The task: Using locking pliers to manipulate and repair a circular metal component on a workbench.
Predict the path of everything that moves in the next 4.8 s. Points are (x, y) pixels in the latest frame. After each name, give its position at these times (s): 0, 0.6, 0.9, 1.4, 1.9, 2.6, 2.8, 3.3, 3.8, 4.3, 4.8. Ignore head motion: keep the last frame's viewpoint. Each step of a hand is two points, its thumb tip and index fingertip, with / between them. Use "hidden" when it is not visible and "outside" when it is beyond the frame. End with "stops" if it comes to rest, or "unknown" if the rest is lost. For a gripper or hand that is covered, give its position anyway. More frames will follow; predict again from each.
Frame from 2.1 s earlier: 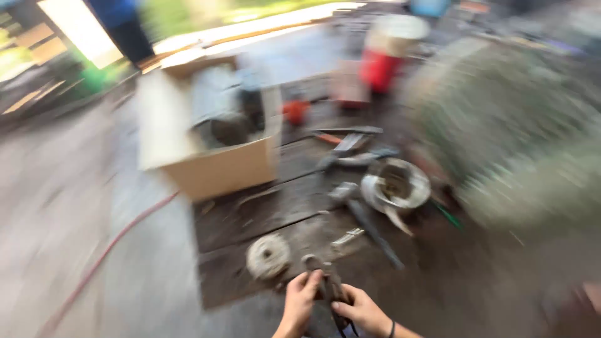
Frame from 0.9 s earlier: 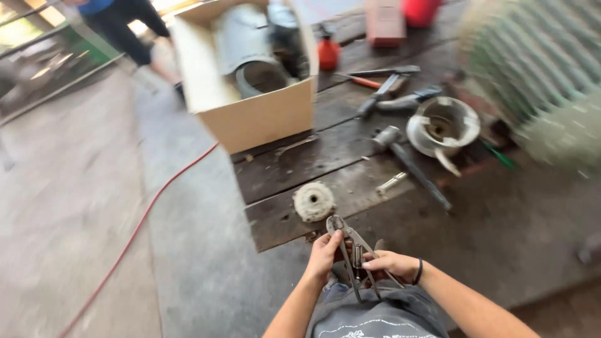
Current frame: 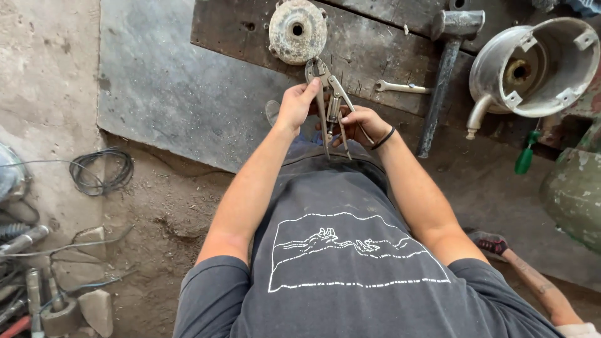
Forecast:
left hand: (317, 79)/(321, 90) (323, 78)/(326, 92) (318, 79)/(321, 91) (321, 80)/(324, 94) (322, 79)/(327, 94) (319, 78)/(322, 92) (320, 79)/(323, 93) (321, 77)/(325, 92) (317, 78)/(320, 96) (316, 79)/(315, 96) (315, 77)/(299, 97)
right hand: (339, 120)/(327, 116) (338, 103)/(322, 121) (329, 113)/(333, 123) (325, 116)/(330, 116) (322, 114)/(329, 110) (321, 116)/(324, 116) (321, 116)/(326, 113) (321, 117)/(326, 115) (322, 122)/(323, 118) (336, 113)/(310, 121) (338, 106)/(300, 131)

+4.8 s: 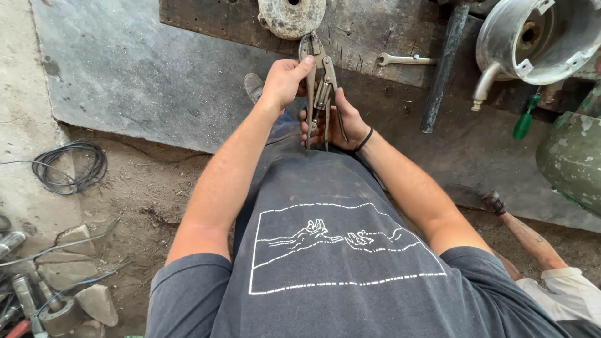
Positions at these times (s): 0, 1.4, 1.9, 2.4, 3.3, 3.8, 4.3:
round whitish metal cover: (292, 9) hidden hidden (311, 15) hidden hidden (307, 8)
right hand: (341, 88)/(300, 117) (328, 94)/(304, 120) (336, 90)/(314, 121) (331, 90)/(311, 120) (344, 82)/(333, 117) (340, 82)/(325, 118) (340, 83)/(330, 119)

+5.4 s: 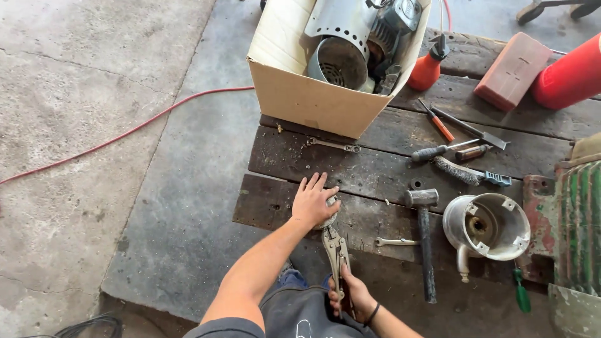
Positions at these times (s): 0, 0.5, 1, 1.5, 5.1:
steel locking pliers: (337, 257) (337, 259) (344, 256) (342, 253) (358, 279)
round whitish metal cover: (326, 209) (325, 213) (326, 212) (327, 211) (329, 224)
left hand: (339, 202)/(338, 189) (341, 205)/(340, 192) (342, 203)/(340, 192) (343, 203)/(341, 192) (328, 237)/(330, 214)
right hand: (344, 263)/(331, 287) (343, 266)/(332, 290) (351, 261)/(345, 286) (350, 261)/(340, 284) (371, 313)/(349, 295)

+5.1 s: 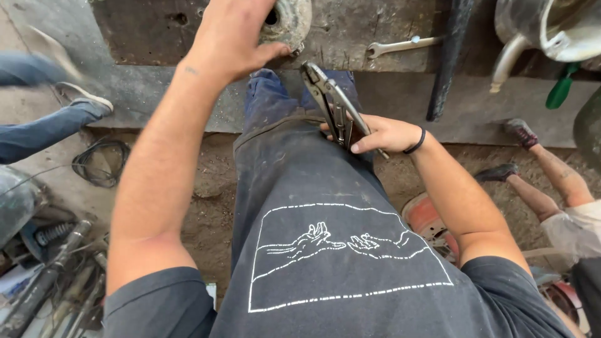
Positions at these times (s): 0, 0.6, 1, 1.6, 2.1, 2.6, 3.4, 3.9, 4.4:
steel locking pliers: (335, 106) (296, 113) (305, 116) (305, 112) (305, 110) (302, 106) (299, 106) (303, 106) (295, 102)
round whitish metal cover: (284, 21) (287, 28) (289, 33) (273, 17) stops
right hand: (351, 151)/(325, 125) (313, 166)/(283, 119) (330, 166)/(294, 125) (334, 164)/(299, 131) (333, 163)/(301, 131) (336, 153)/(300, 118) (320, 150)/(280, 130) (318, 133)/(289, 132) (303, 124)/(283, 120)

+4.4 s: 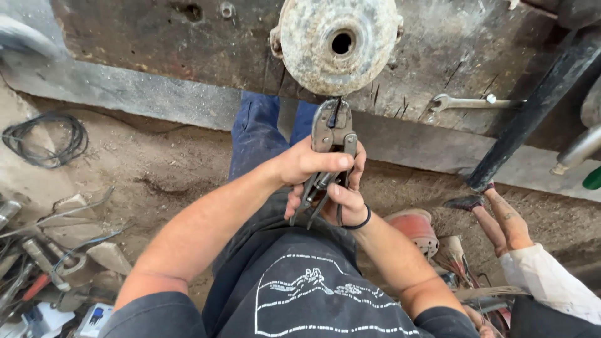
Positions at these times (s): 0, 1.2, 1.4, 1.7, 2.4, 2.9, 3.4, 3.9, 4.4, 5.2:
steel locking pliers: (332, 150) (333, 152) (334, 150) (339, 147) (345, 145) (353, 138) (325, 137) (363, 113) (331, 116) (368, 137)
round whitish metal cover: (338, 42) (338, 42) (335, 37) (331, 31) (329, 32) (332, 21) (327, 18) (322, 16) (339, 32) hidden
right hand: (337, 180)/(312, 170) (323, 184)/(304, 188) (319, 182)/(307, 194) (325, 183)/(320, 196) (340, 183)/(324, 189) (345, 180)/(339, 189) (322, 156)/(301, 169) (359, 134)/(354, 159) (322, 135)/(307, 158) (363, 157)/(356, 176)

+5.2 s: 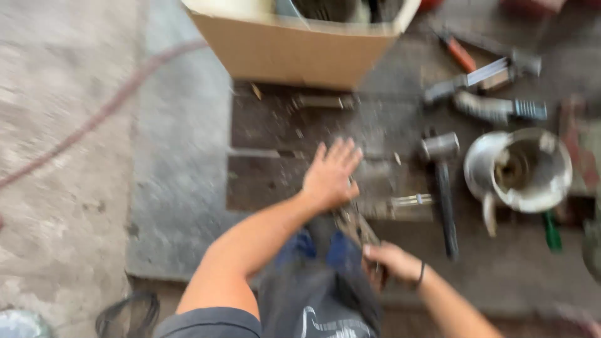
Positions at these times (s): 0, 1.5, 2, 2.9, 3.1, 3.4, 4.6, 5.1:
steel locking pliers: (362, 238) (376, 247) (333, 234) (286, 229) (284, 230) (282, 233) (325, 249) (339, 253)
right hand: (362, 250)/(364, 268) (357, 280)/(353, 274) (307, 263)/(302, 253) (288, 259)/(283, 266) (288, 262)/(290, 268) (294, 268)/(289, 270) (308, 288)/(298, 269) (353, 302)/(334, 277)

